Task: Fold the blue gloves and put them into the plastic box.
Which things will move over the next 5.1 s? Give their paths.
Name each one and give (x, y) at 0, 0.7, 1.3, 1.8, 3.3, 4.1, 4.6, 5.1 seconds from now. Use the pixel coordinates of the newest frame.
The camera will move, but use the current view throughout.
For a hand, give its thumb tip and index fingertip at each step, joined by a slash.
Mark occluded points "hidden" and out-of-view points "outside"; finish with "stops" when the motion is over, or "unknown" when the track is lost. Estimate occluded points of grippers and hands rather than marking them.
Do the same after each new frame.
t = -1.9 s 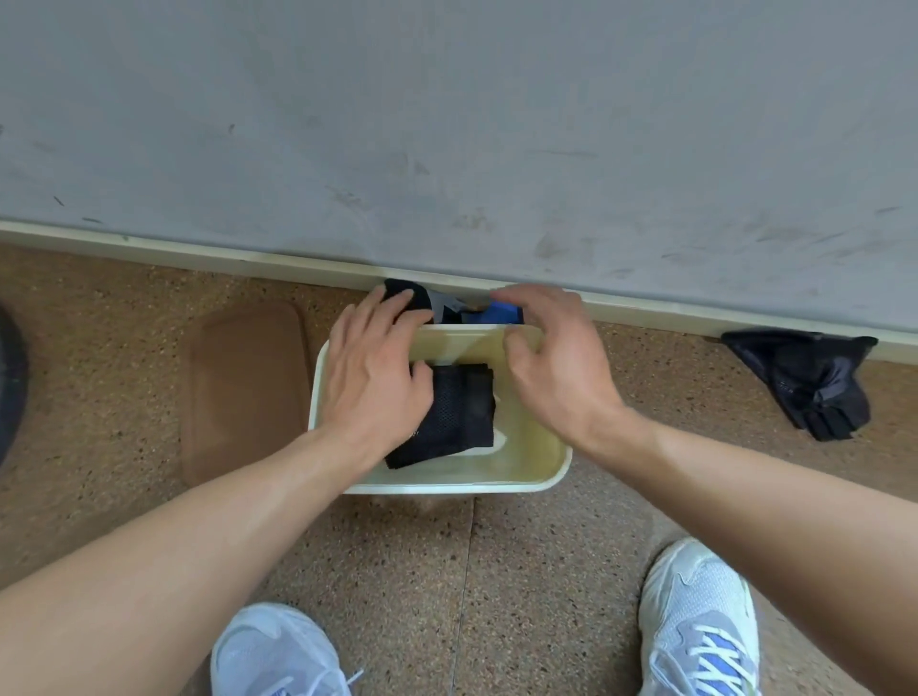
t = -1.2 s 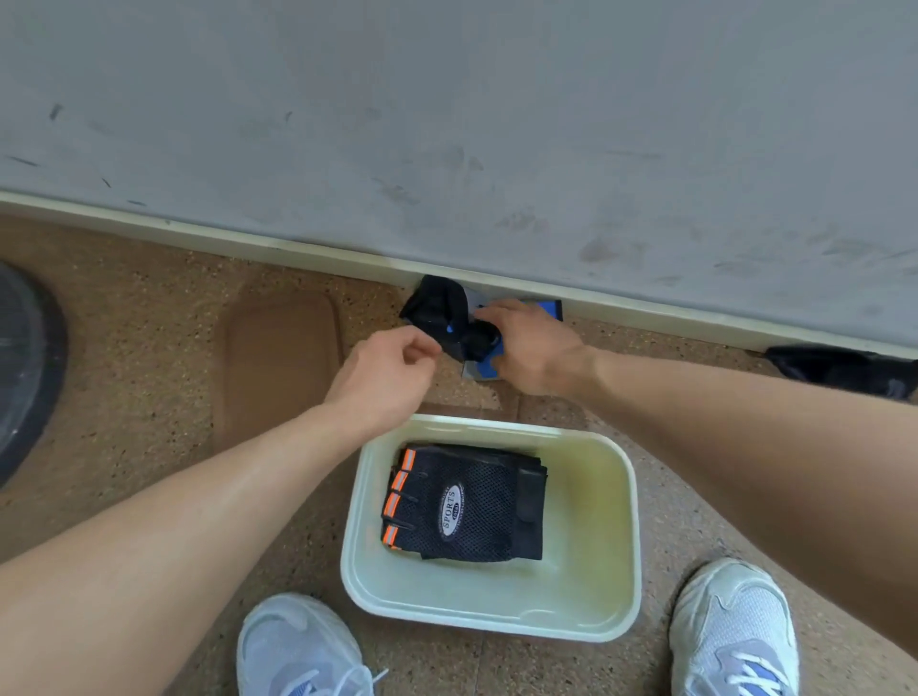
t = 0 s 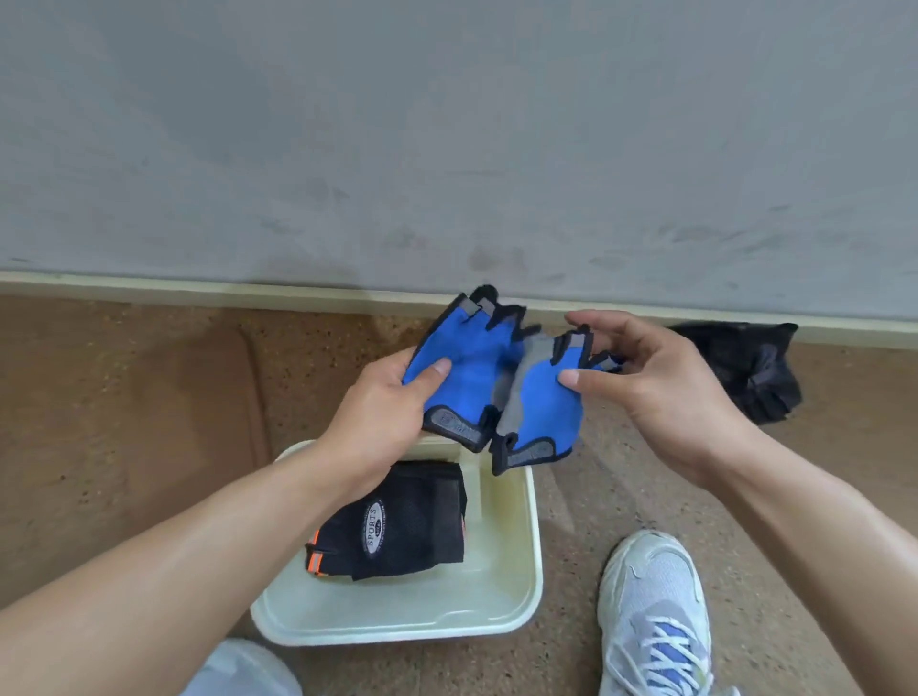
cream plastic box: (402, 542) (402, 542) (402, 542) (402, 542) (473, 452) (487, 421) stops
pair of blue gloves: (502, 382) (510, 393) (501, 400) (512, 410) (549, 422) (473, 410) (476, 422) (464, 413)
left hand: (447, 358)/(470, 360) (493, 380)/(485, 361) (434, 366)/(459, 353) (487, 366)/(510, 380) (362, 399)/(358, 390) (433, 409)/(429, 369) (448, 414)/(428, 396) (436, 419)/(445, 393)
right hand: (563, 377)/(566, 319) (513, 403)/(485, 364) (533, 393)/(522, 360) (530, 360)/(535, 335) (576, 390)/(582, 391) (513, 396)/(511, 386) (519, 406)/(507, 384) (493, 394)/(516, 387)

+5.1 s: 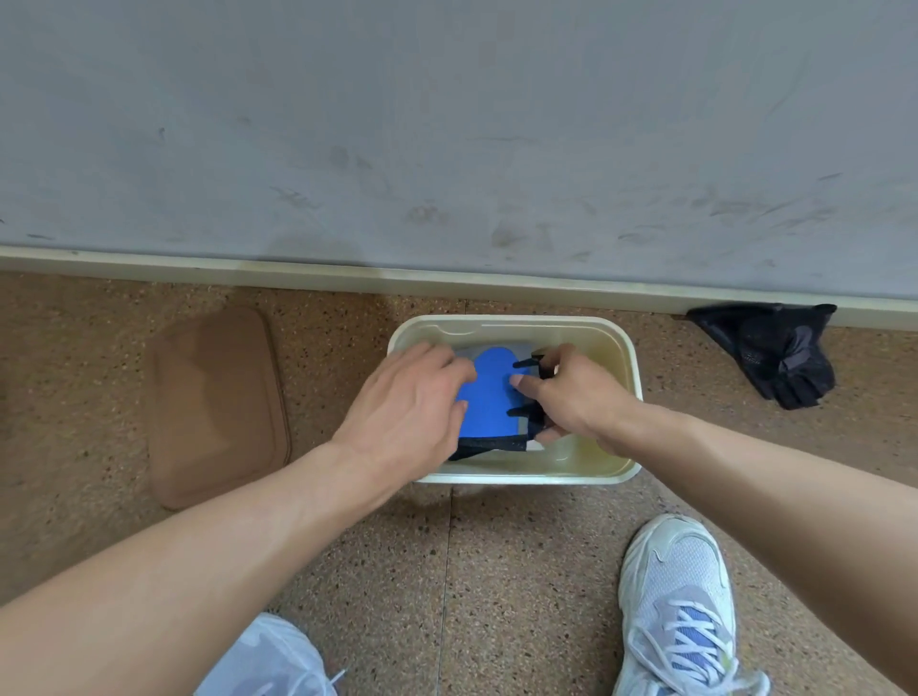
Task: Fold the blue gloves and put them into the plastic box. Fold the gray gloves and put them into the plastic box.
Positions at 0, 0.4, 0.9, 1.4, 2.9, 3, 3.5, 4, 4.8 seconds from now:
pair of blue gloves: (491, 393) (488, 392) (521, 380) stops
gray fingerless glove: (773, 349) (773, 349) (804, 344) (776, 448) (518, 392) (511, 391) (512, 442) (504, 449) (511, 411)
gray fingerless glove: (773, 349) (773, 349) (804, 344) (776, 448) (592, 340) (591, 321) (610, 322) (571, 358) (684, 316)
left hand: (459, 400)/(467, 373) (488, 426)/(486, 388) (587, 446)/(571, 360) (607, 471)/(591, 381) (470, 362)/(458, 374) (455, 358)/(446, 372) (491, 392)/(477, 372) (529, 395)/(517, 353) (491, 353)/(483, 341)
right hand: (516, 376)/(539, 369) (526, 412)/(507, 374) (721, 329)/(719, 303) (737, 391)/(750, 375) (606, 384)/(616, 355) (601, 369)/(603, 359) (625, 332)/(578, 340) (547, 414)/(553, 381) (678, 311)/(672, 295)

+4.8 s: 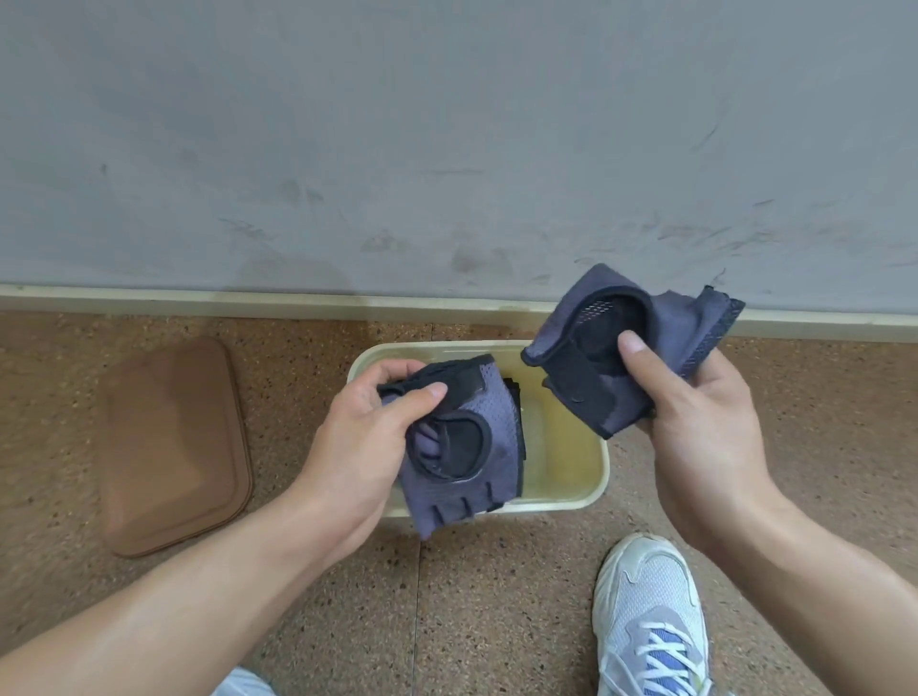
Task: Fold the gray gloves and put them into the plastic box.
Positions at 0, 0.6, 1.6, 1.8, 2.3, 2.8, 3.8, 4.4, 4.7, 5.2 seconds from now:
gray fingerless glove: (459, 445) (449, 393) (410, 387) (425, 385) (482, 449) (492, 491) (511, 476) (459, 430) (456, 430) (443, 427)
gray fingerless glove: (624, 344) (488, 441) (511, 473) (585, 371) (502, 427) (516, 469) (516, 469) (459, 421) (457, 422) (444, 420)
left hand: (446, 383)/(438, 371) (470, 392)/(473, 372) (398, 350)/(423, 351) (428, 367)/(437, 359) (433, 375)/(506, 393) (467, 386)/(514, 414) (499, 432)/(513, 417) (406, 400)/(408, 370) (422, 415)/(436, 375) (431, 434)/(441, 384)
right hand: (624, 336)/(618, 321) (531, 416)/(529, 399) (524, 472)/(534, 460) (604, 362)/(628, 358) (481, 489)/(491, 443) (510, 438)/(520, 419) (518, 481)/(514, 392) (511, 411)/(499, 391) (494, 398)/(497, 380) (482, 430)/(461, 387)

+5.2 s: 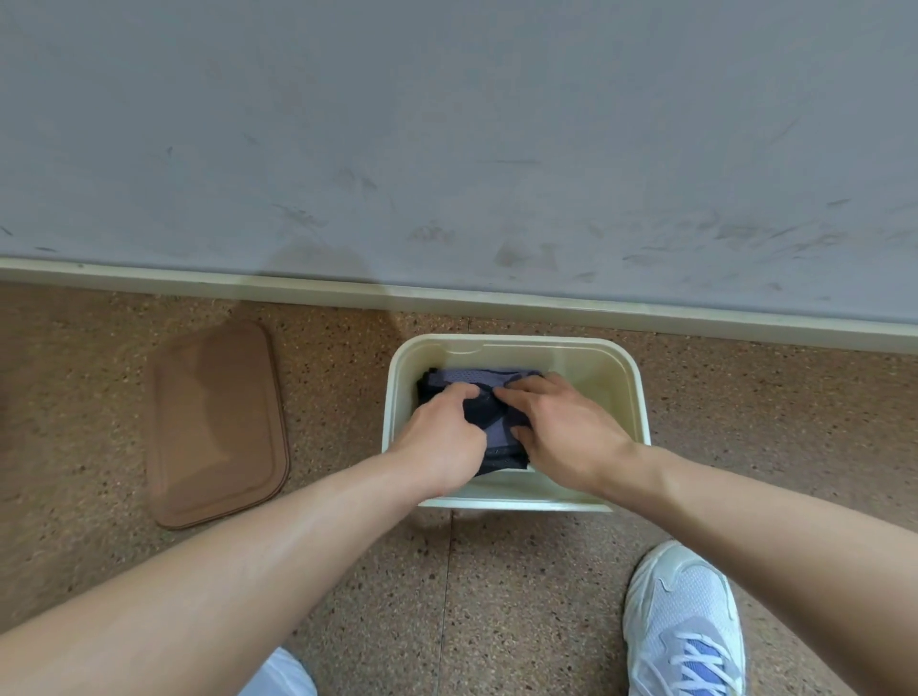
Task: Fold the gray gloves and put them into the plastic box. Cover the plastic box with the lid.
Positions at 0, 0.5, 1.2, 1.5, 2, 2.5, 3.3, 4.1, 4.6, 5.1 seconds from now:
gray fingerless glove: (483, 420) (448, 425) (448, 425) (448, 425) (448, 425) hidden hidden hidden hidden hidden
gray fingerless glove: (483, 413) (450, 416) (450, 416) (450, 416) (450, 416) hidden hidden hidden hidden hidden
brown plastic lid: (218, 422) (198, 420) (272, 499) (299, 506) (344, 440) (514, 429) (513, 427) (513, 419) (517, 418) (521, 420)
left hand: (470, 426)/(480, 377) (286, 448)/(270, 428) (236, 496)/(219, 489) (257, 494)/(232, 525) (202, 365)/(244, 373) (411, 383)/(388, 345) (386, 366)/(388, 344) (409, 364)/(383, 323) (491, 412)/(431, 331) (499, 419)/(436, 332)
right hand: (519, 426)/(498, 382) (428, 449)/(387, 447) (336, 563)/(322, 500) (353, 538)/(360, 504) (459, 472)/(429, 465) (564, 360)/(543, 325) (611, 366)/(623, 339) (619, 388)/(632, 341) (577, 400)/(596, 342) (568, 405)/(595, 344)

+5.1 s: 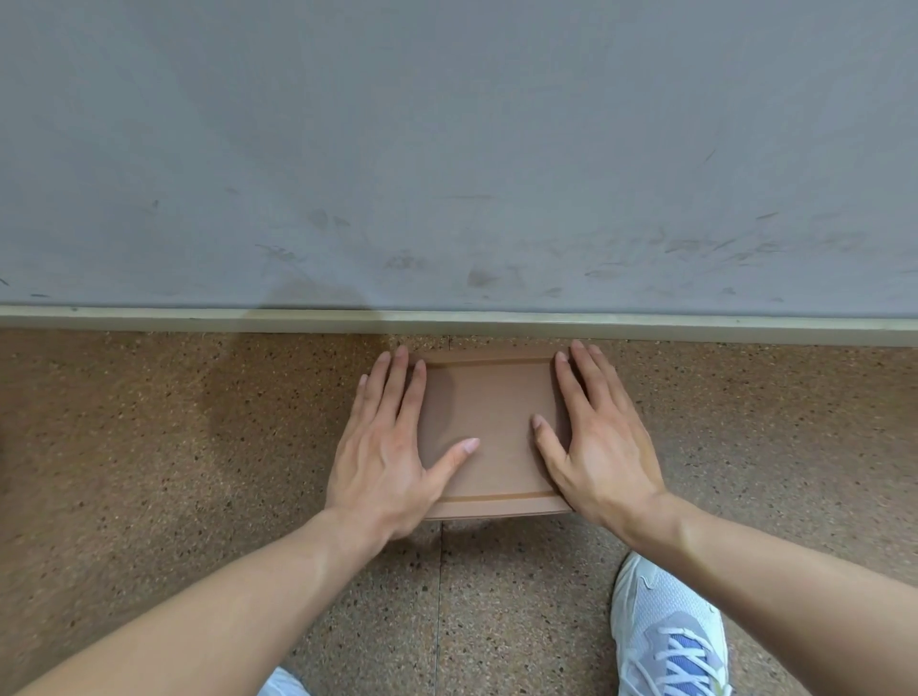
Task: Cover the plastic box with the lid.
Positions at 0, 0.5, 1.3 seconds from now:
cream plastic box: (493, 445) (495, 438) (488, 375)
brown plastic lid: (493, 432) (494, 425) (488, 361)
left hand: (475, 432)/(414, 353) (466, 416)/(418, 340) (493, 432)/(428, 311)
right hand: (541, 415)/(565, 356) (585, 391)/(608, 364) (592, 324)/(586, 332)

